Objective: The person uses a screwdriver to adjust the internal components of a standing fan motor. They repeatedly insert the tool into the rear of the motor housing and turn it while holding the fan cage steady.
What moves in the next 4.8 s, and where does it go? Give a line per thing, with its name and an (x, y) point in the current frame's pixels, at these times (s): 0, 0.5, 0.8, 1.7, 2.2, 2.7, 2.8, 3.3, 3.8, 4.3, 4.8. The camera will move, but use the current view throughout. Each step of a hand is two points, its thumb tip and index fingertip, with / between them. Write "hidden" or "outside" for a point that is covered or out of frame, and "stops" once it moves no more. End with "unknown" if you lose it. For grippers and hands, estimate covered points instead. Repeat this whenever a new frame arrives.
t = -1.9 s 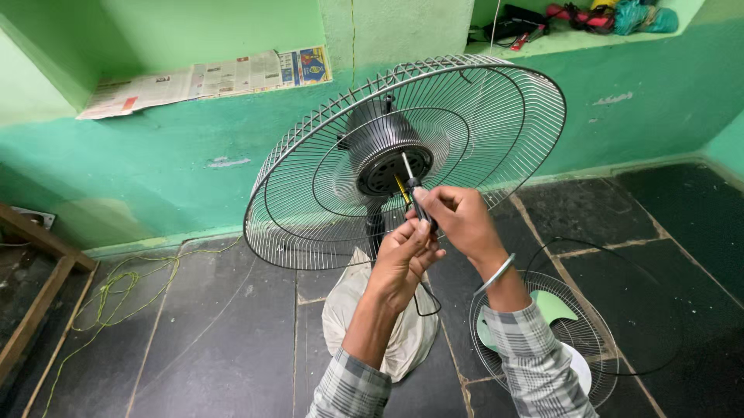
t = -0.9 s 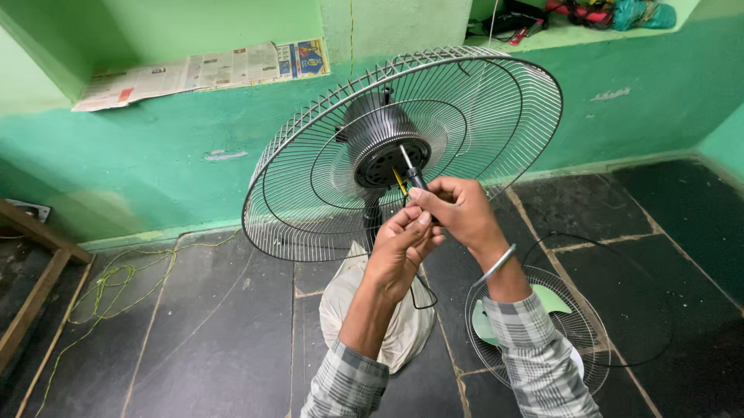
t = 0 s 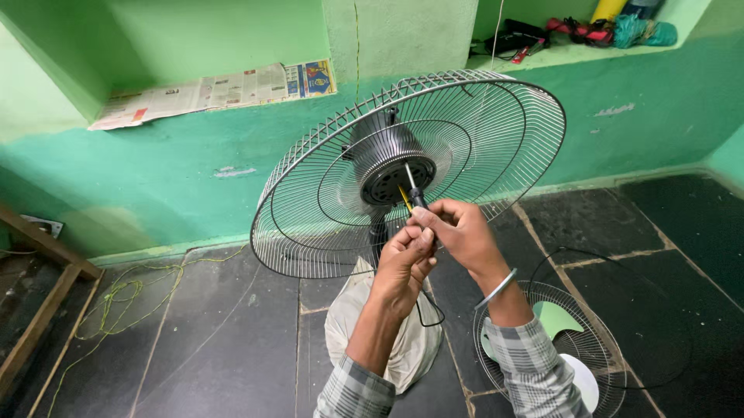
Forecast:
left hand: (425, 229)/(428, 232) (428, 231)/(435, 236) (425, 229)/(433, 234) (431, 227)/(436, 228) (434, 228)/(441, 222) (434, 232)/(440, 225) (436, 232)/(443, 226) (430, 232)/(425, 218) (435, 235)/(435, 219) (415, 233)/(422, 218) (420, 202)/(436, 211)
right hand: (423, 210)/(416, 219) (423, 208)/(416, 219) (429, 203)/(416, 219) (430, 204)/(421, 215) (433, 200)/(421, 214) (431, 202)/(421, 214) (433, 201)/(421, 214) (429, 198)/(420, 210) (438, 191)/(439, 197) (421, 195)/(435, 195) (431, 188)/(428, 186)

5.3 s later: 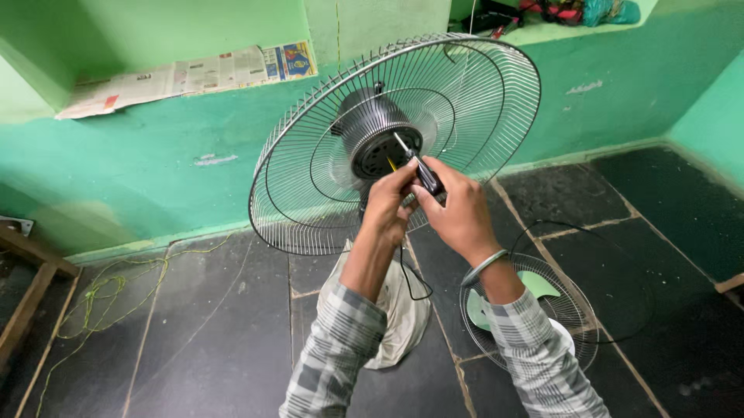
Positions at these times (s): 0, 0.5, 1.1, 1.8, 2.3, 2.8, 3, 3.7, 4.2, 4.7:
left hand: (412, 163)/(416, 171) (417, 165)/(424, 168) (414, 154)/(421, 166) (418, 156)/(424, 167) (417, 156)/(424, 164) (415, 163)/(430, 164) (416, 161)/(422, 170) (402, 165)/(395, 181) (399, 167)/(395, 176) (400, 174)/(391, 177)
right hand: (416, 181)/(426, 158) (426, 164)/(428, 156) (423, 176)/(443, 186) (427, 179)/(443, 174) (423, 177)/(445, 178) (427, 180)/(447, 182) (425, 177)/(442, 190) (414, 165)/(429, 156) (401, 163)/(423, 170) (403, 160)/(419, 169)

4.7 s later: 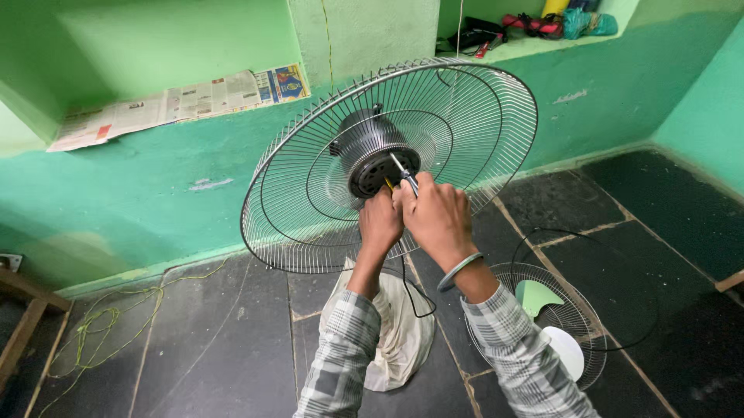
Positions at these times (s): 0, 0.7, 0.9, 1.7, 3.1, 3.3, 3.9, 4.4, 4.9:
black-handled screwdriver: (409, 180) (435, 212) (432, 208) (434, 204) (438, 198) (439, 197) stops
right hand: (403, 182)/(419, 189) (435, 217)/(436, 220) (432, 211)/(432, 215) (433, 208)/(433, 211) (431, 199)/(447, 199) (432, 193)/(444, 202) (432, 194)/(450, 196) stops

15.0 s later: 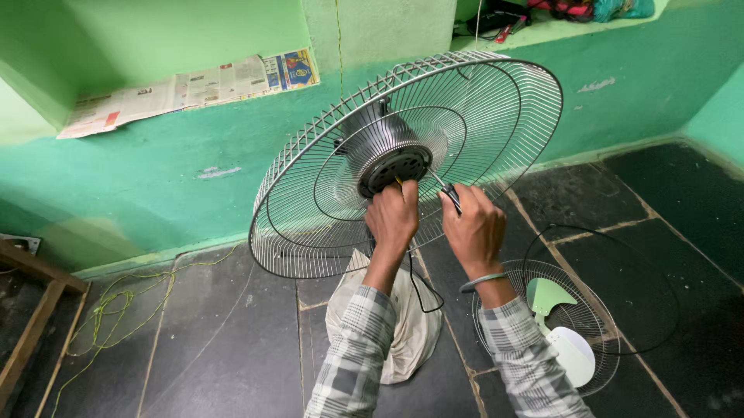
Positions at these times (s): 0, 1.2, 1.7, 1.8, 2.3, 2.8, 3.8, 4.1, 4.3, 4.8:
black-handled screwdriver: (450, 192) (449, 189) (450, 191) (449, 191) (429, 235) (421, 237) (417, 232) stops
standing fan with wire cage: (387, 156) (388, 157) (392, 153) (395, 154) (409, 166) (408, 169) (407, 167) stops
left hand: (407, 180)/(404, 199) (411, 184)/(401, 198) (416, 178)/(403, 192) (418, 176)/(404, 194) (300, 162)/(260, 129) (299, 169)/(296, 143) stops
right hand: (442, 195)/(453, 190) (441, 189)/(447, 181) (442, 190)/(449, 184) (442, 195)/(450, 186) (427, 242)/(426, 234) (416, 240)/(419, 232) (412, 237)/(418, 227) (414, 238)/(419, 228) (413, 235)/(418, 225) (410, 229)/(417, 219)

